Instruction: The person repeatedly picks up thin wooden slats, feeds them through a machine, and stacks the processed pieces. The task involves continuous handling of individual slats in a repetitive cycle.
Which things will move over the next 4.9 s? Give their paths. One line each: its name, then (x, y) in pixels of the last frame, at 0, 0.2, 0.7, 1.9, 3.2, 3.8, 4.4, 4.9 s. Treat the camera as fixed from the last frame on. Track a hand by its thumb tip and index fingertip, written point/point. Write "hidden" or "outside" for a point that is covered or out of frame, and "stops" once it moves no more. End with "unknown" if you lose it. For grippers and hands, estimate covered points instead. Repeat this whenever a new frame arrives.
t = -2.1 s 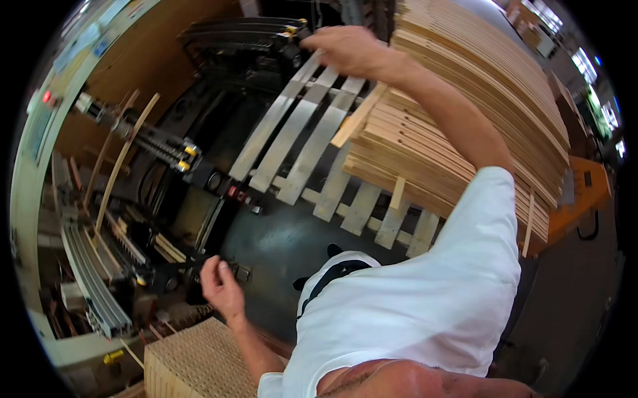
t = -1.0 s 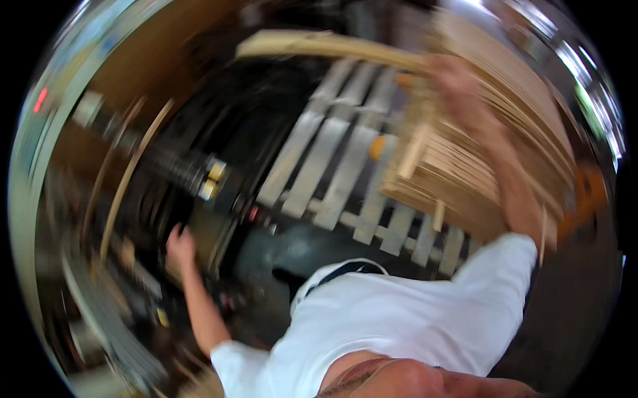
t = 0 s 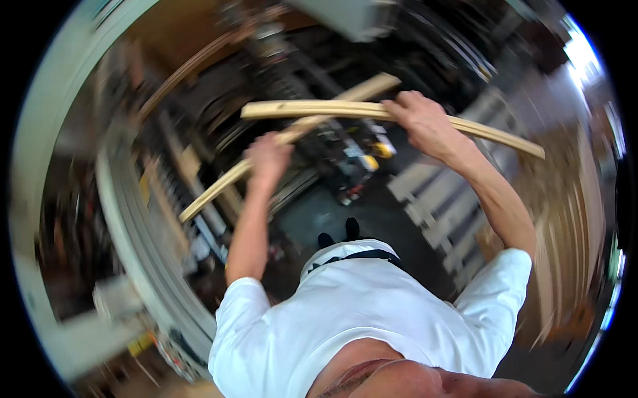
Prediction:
thin grooved wooden slat: (284, 138) (286, 203) (313, 245) (333, 359) outside hidden hidden hidden
thin grooved wooden slat: (399, 112) (324, 90) (245, 91) (234, 85) (231, 79) stops
thin grooved wooden slat: hidden hidden hidden hidden hidden hidden (572, 248) (573, 181)
left hand: (288, 148)/(275, 139) (327, 189)/(314, 183) (341, 243)/(328, 241) (349, 353)/(331, 357) outside (346, 327)/(326, 316) (400, 255)/(390, 238) (318, 209)/(302, 199)
right hand: (408, 123)/(387, 103) (325, 95)/(307, 89) (229, 103)/(222, 101) (216, 97)/(212, 96) (314, 261)/(310, 253) (508, 207)/(504, 188) (569, 252)/(573, 249) (575, 208)/(579, 194)

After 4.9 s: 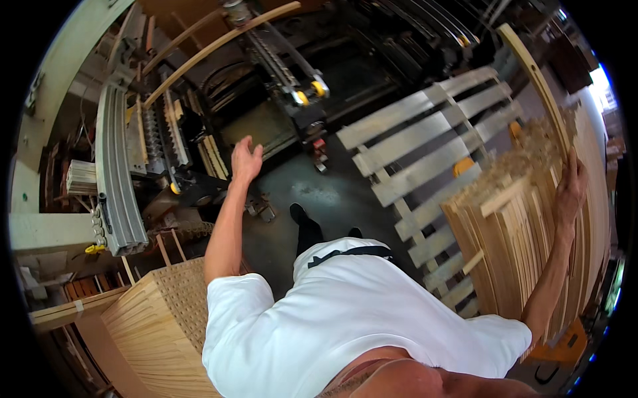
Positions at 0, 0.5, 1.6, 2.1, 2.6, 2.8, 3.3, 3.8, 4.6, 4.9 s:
thin grooved wooden slat: (212, 47) (214, 53) (249, 169) (241, 174) (220, 243) (211, 292) outside outside hidden hidden
thin grooved wooden slat: (566, 144) (371, 76) (217, 46) (210, 51) stops
left hand: (259, 146)/(248, 137) (214, 63)/(202, 53) (263, 166)/(253, 165) (255, 166)/(247, 169) (232, 229)/(223, 232) (226, 293)/(217, 294) outside outside (151, 365)/(134, 358) (295, 249)/(291, 228)
right hand: (568, 169)/(570, 148) (372, 77)/(349, 56) (208, 57)/(204, 56) (199, 64)/(196, 64) (199, 60)/(196, 59) (200, 56)/(195, 53) (177, 139)/(171, 133) (216, 206)/(212, 200) (273, 192)/(255, 184) (524, 164)/(526, 141)

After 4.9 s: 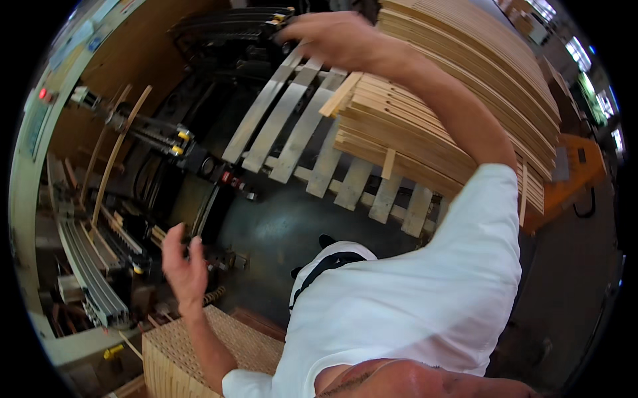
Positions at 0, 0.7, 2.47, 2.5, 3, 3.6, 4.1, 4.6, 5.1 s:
thin grooved wooden slat: (114, 154) (114, 154) (159, 208) (159, 209) (155, 219) (162, 299) outside outside outside
thin grooved wooden slat: hidden (485, 85) (122, 150) (121, 149) (115, 153) (120, 149) (115, 150) stops
left hand: (194, 241)/(182, 226) (241, 224)/(233, 220) (171, 200)/(167, 201) (171, 201)/(167, 202) (166, 210)/(163, 215) (180, 308)/(176, 314) outside outside outside
right hand: (298, 48)/(284, 35) (482, 88)/(480, 73) (123, 156)/(120, 157) (123, 154)/(120, 154) (117, 158)/(115, 159) (118, 155)/(116, 154) (106, 205)/(102, 202) (142, 232)/(137, 228) (148, 188)/(142, 183)

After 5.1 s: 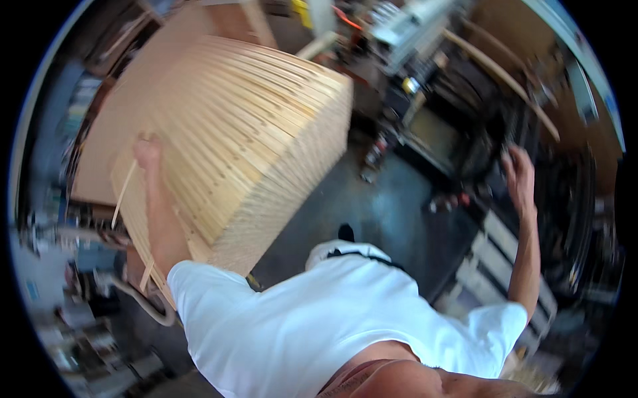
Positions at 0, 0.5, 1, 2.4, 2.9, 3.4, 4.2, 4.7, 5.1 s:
thin grooved wooden slat: (508, 80) (508, 80) (508, 80) (504, 78) (473, 136) (455, 150) (462, 149) (397, 133) (169, 160)
thin grooved wooden slat: hidden hidden outside (554, 234) (527, 127) (505, 87) (503, 81) (502, 78) (508, 78)
left hand: (154, 134)/(144, 135) (467, 217)/(483, 209) (451, 293)/(459, 289) (502, 93)/(507, 78) (483, 160)/(484, 151) (471, 176)/(469, 167) (474, 173)/(471, 165) (400, 156)/(391, 139) (173, 248)/(170, 238)
right hand: (506, 157)/(509, 148) (561, 328)/(576, 318) outside (563, 230)/(567, 205) (527, 124)/(523, 110) (495, 77)/(492, 71) (491, 71)/(489, 66) (485, 65)/(488, 57) (464, 74)/(463, 68)

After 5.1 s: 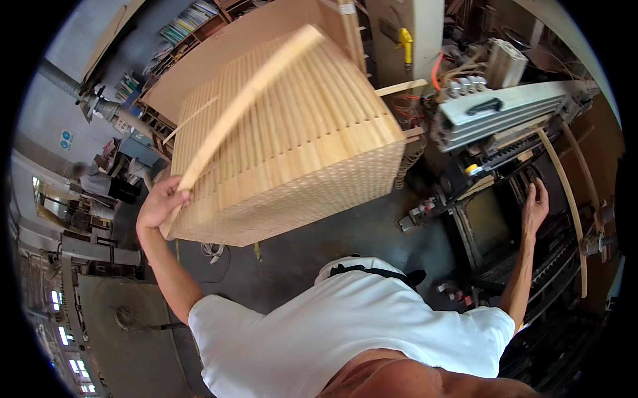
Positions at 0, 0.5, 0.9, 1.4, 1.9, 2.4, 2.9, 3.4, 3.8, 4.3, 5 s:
thin grooved wooden slat: (221, 129) (210, 148) (219, 127) hidden hidden hidden hidden hidden hidden hidden hidden
thin grooved wooden slat: (574, 207) (574, 207) (574, 207) (574, 207) (574, 207) (574, 207) (574, 207) (572, 210) (539, 227) (484, 258) (478, 268)
thin grooved wooden slat: hidden hidden hidden hidden hidden outside outside outside (541, 335) (564, 232) (572, 213)
left hand: (190, 195)/(193, 186) (211, 126)/(206, 133) (219, 109)/(215, 115) (230, 98)/(221, 89) (384, 345)/(395, 346) (390, 334)/(400, 331) (490, 269)/(499, 260) (562, 219)/(574, 205) (539, 247)/(545, 238) (480, 283)/(485, 275) (473, 289)/(478, 277)
right hand: (533, 186)/(536, 179) (444, 213)/(445, 206) (464, 266)/(469, 261) (461, 336)/(470, 326) outside outside unknown

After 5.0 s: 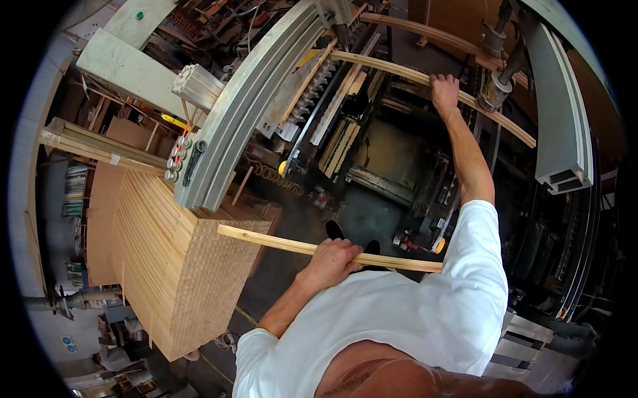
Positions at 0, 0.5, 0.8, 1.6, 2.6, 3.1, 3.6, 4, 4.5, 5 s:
thin grooved wooden slat: (337, 254) (289, 269) (218, 300) (140, 300) hidden hidden hidden hidden hidden hidden
thin grooved wooden slat: (444, 86) (445, 87) (446, 86) (447, 87) (447, 87) (447, 87) (447, 87) (447, 87) (438, 75) (425, 96)
left hand: (359, 267)/(359, 252) (304, 277)/(301, 260) (223, 312)/(215, 295) (139, 292)/(142, 294) (115, 232)/(108, 232) (348, 340)/(359, 334) (367, 320)/(376, 312) (393, 194)/(396, 180) (412, 74)/(414, 51) (417, 101)/(417, 85)
right hand: (436, 85)/(434, 80) (437, 84)/(435, 78) (436, 79)/(438, 75) (309, 194)/(312, 188) (386, 381)/(396, 375) outside outside outside outside outside

